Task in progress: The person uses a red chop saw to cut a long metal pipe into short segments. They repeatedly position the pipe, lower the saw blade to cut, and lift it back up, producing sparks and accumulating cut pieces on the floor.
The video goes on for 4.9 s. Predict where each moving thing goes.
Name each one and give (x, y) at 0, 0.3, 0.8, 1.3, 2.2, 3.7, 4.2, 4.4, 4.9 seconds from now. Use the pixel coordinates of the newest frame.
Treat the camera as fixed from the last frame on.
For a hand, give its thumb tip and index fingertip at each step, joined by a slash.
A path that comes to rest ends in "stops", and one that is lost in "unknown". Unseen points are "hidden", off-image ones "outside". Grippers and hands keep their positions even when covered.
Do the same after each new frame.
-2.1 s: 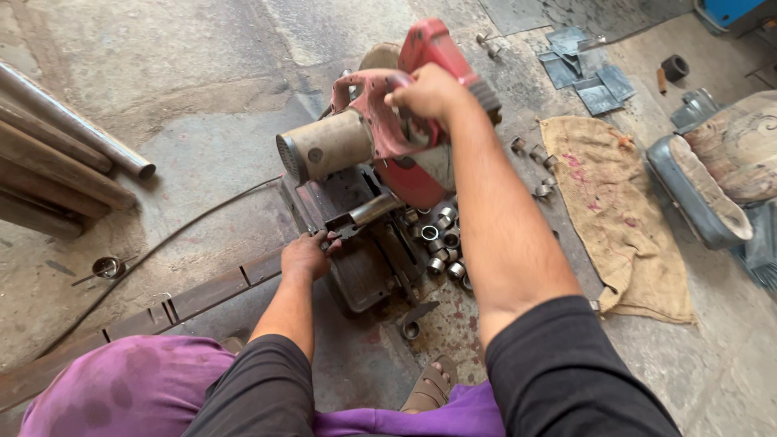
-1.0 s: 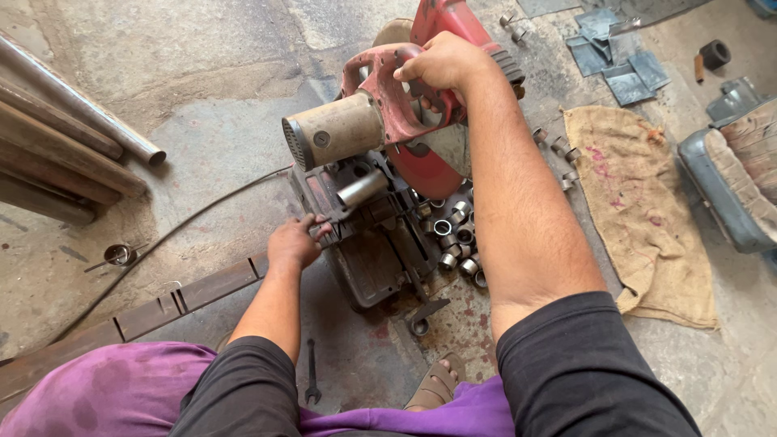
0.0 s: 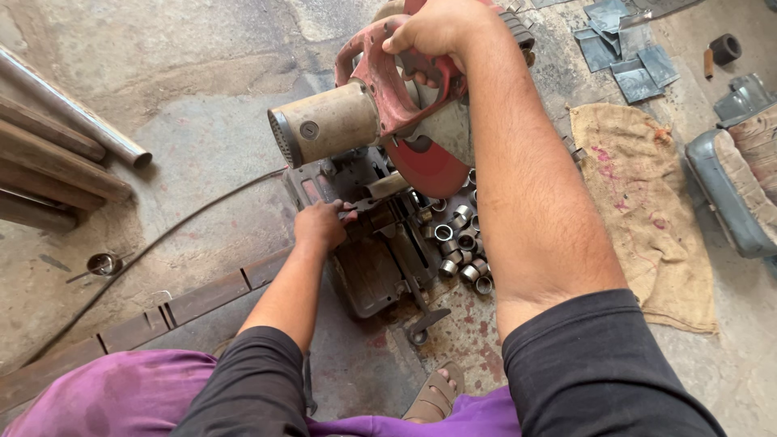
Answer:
red chop saw: (391, 104) (387, 101) (390, 107) (390, 112) (395, 124) (404, 136) stops
red-handled pliers: (354, 209) (333, 217) (356, 222) (358, 222) (361, 220) stops
short steel pipe piece: (388, 186) (372, 189) (393, 202) stops
left hand: (355, 216)/(342, 210) (334, 223)/(323, 213) (354, 252)/(345, 226) (356, 249)/(346, 224) (363, 234)/(350, 225) (364, 227)/(351, 218) stops
right hand: (392, 46)/(403, 48) (382, 39)/(384, 35) (390, 52)/(402, 56) (391, 63)/(405, 58) (407, 90)/(414, 87) (418, 120)/(424, 118) stops

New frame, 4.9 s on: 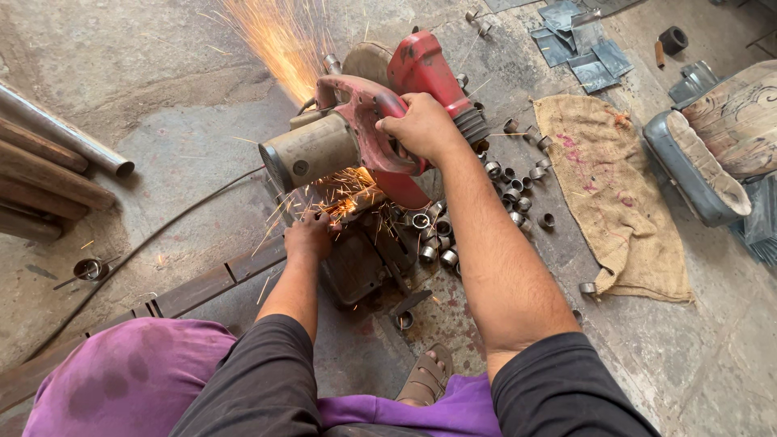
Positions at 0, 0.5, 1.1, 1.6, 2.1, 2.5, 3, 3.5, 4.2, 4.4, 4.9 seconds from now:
red chop saw: (370, 143) (372, 145) (374, 147) (375, 149) (375, 152) (375, 155) (377, 157) (377, 161) stops
left hand: (339, 229)/(327, 220) (340, 227)/(326, 221) (338, 228)/(327, 221) (332, 232)/(326, 222) (325, 237)/(324, 222) (319, 240)/(322, 224) (322, 233)/(322, 226) (323, 243)/(326, 218) (321, 239)/(325, 222) (323, 237)/(324, 222) (337, 233)/(325, 222)
right hand: (382, 126)/(388, 124) (381, 131)/(388, 129) (383, 138)/(392, 135) (384, 143)/(394, 140) (385, 149)/(394, 145) (386, 156)/(394, 150) (388, 162)/(396, 149) (391, 169)/(403, 150) (391, 176)/(400, 157) stops

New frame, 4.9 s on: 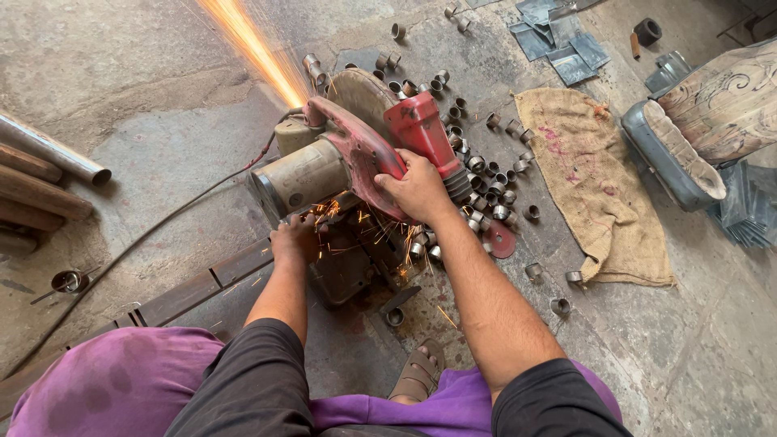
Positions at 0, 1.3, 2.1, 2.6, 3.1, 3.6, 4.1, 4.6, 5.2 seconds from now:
red chop saw: (361, 165) (328, 112) (327, 114) (324, 117) (328, 126) (334, 138) stops
short steel pipe piece: (345, 202) (366, 207) (351, 192) stops
left hand: (323, 233)/(310, 223) (308, 245)/(314, 224) (314, 225)/(304, 217) (320, 227)/(308, 217) (323, 226)/(313, 217) (326, 226)/(314, 217) (328, 224)/(314, 216) (324, 227)/(311, 216) (322, 225)/(310, 215)
right hand: (377, 179)/(385, 158) (324, 74)/(337, 74) (322, 75)/(334, 79) (323, 80)/(334, 80) (332, 94)/(342, 92) (339, 114)/(348, 113) (341, 125)/(347, 123) (338, 120)/(345, 118) (336, 121)/(343, 119)

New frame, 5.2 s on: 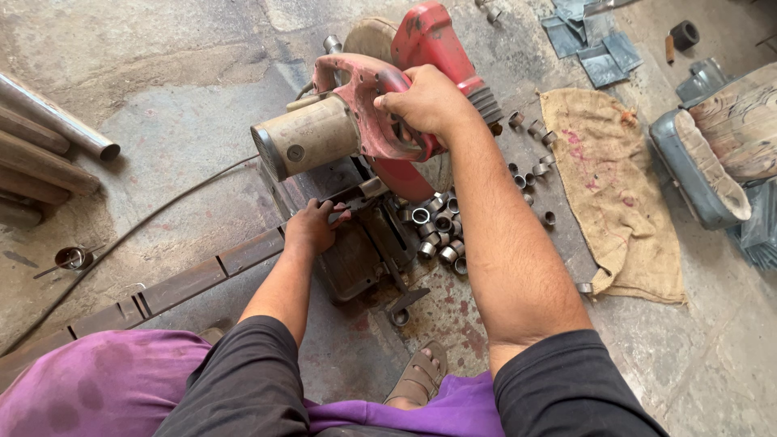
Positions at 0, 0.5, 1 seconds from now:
right hand: (378, 106)/(384, 105) (376, 103)/(382, 101) (371, 82)/(379, 85)

